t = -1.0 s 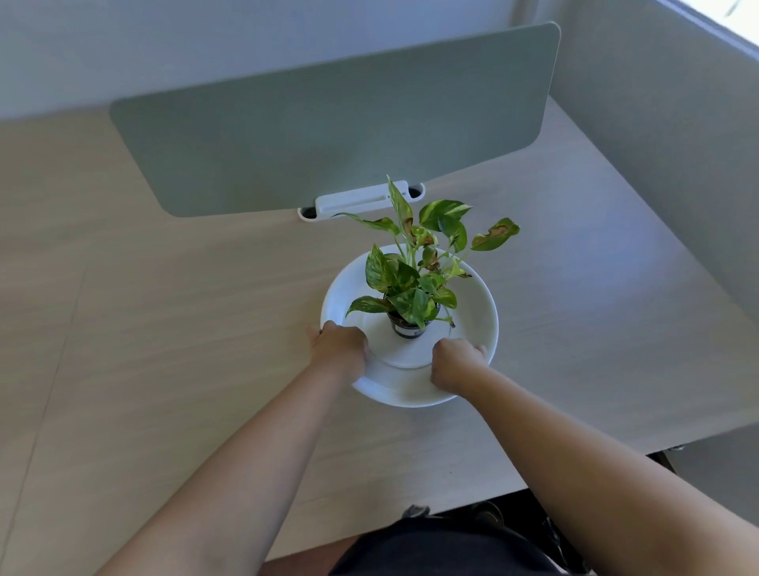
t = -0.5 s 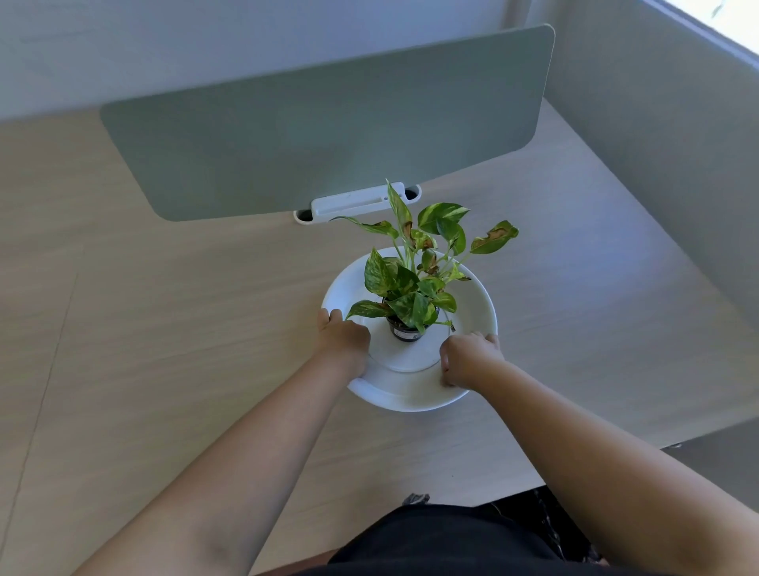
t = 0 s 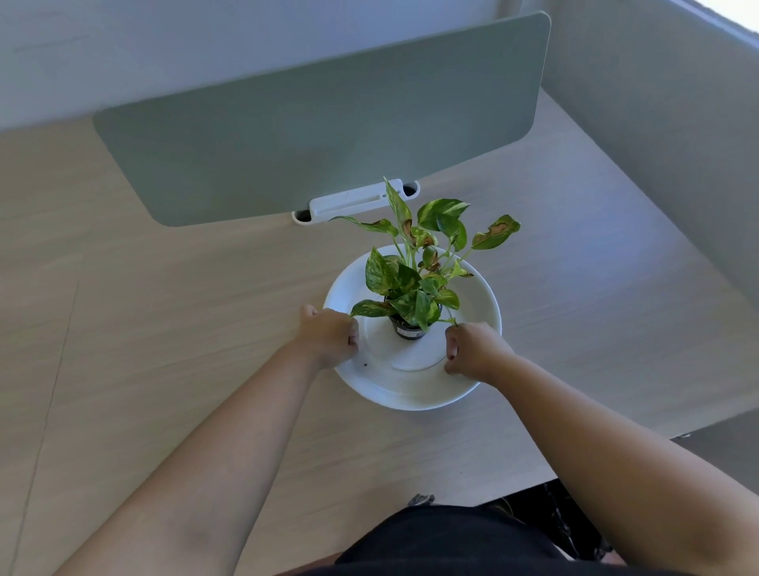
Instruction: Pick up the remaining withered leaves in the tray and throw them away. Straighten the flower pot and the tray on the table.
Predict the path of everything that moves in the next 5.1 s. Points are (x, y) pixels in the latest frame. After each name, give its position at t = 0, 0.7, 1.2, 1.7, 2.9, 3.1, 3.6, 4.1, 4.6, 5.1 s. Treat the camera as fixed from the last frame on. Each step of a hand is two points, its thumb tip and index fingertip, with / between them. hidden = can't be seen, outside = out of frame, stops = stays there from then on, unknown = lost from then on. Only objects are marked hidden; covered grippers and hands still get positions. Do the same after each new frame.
small potted green plant: (413, 296) (413, 296) (413, 296) (413, 296) (413, 296) (413, 296) (413, 296) (413, 296) (413, 296) (407, 280)
left hand: (345, 334)/(348, 344) (347, 348)/(353, 360) (346, 346)/(353, 360) (360, 342)/(365, 350) (712, 484)/(720, 495) (712, 476)/(720, 489) (727, 481)/(726, 488) (565, 413)/(588, 408) (388, 399)/(394, 388) (343, 371)/(333, 346)
right hand: (454, 365)/(455, 360) (457, 357)/(459, 354) (453, 360)/(455, 357) (469, 356)/(472, 351) (753, 512)/(745, 503) (741, 514)/(727, 493) (743, 490)/(740, 482) (664, 387)/(648, 402) (516, 351)/(517, 352) (483, 339)/(481, 325)

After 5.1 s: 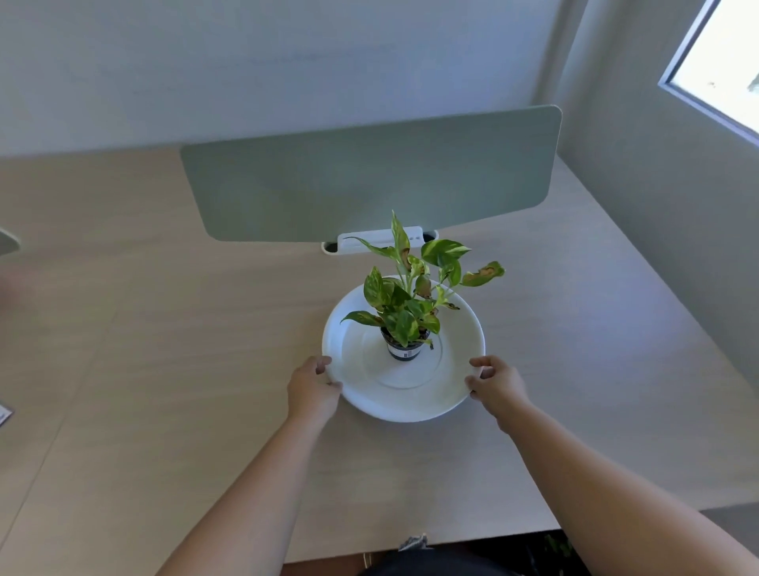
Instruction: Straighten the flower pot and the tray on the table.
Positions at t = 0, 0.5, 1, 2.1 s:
white round tray: (404, 350) (389, 319) (387, 299) (390, 288)
small potted green plant: (407, 312) (391, 283) (390, 264) (389, 254)
left hand: (336, 386)/(332, 362) (327, 349)/(334, 326) (329, 327)/(337, 307) (332, 315)/(323, 294)
right hand: (471, 379)/(472, 366) (452, 343)/(469, 321) (449, 320)/(463, 301) (448, 307)/(462, 286)

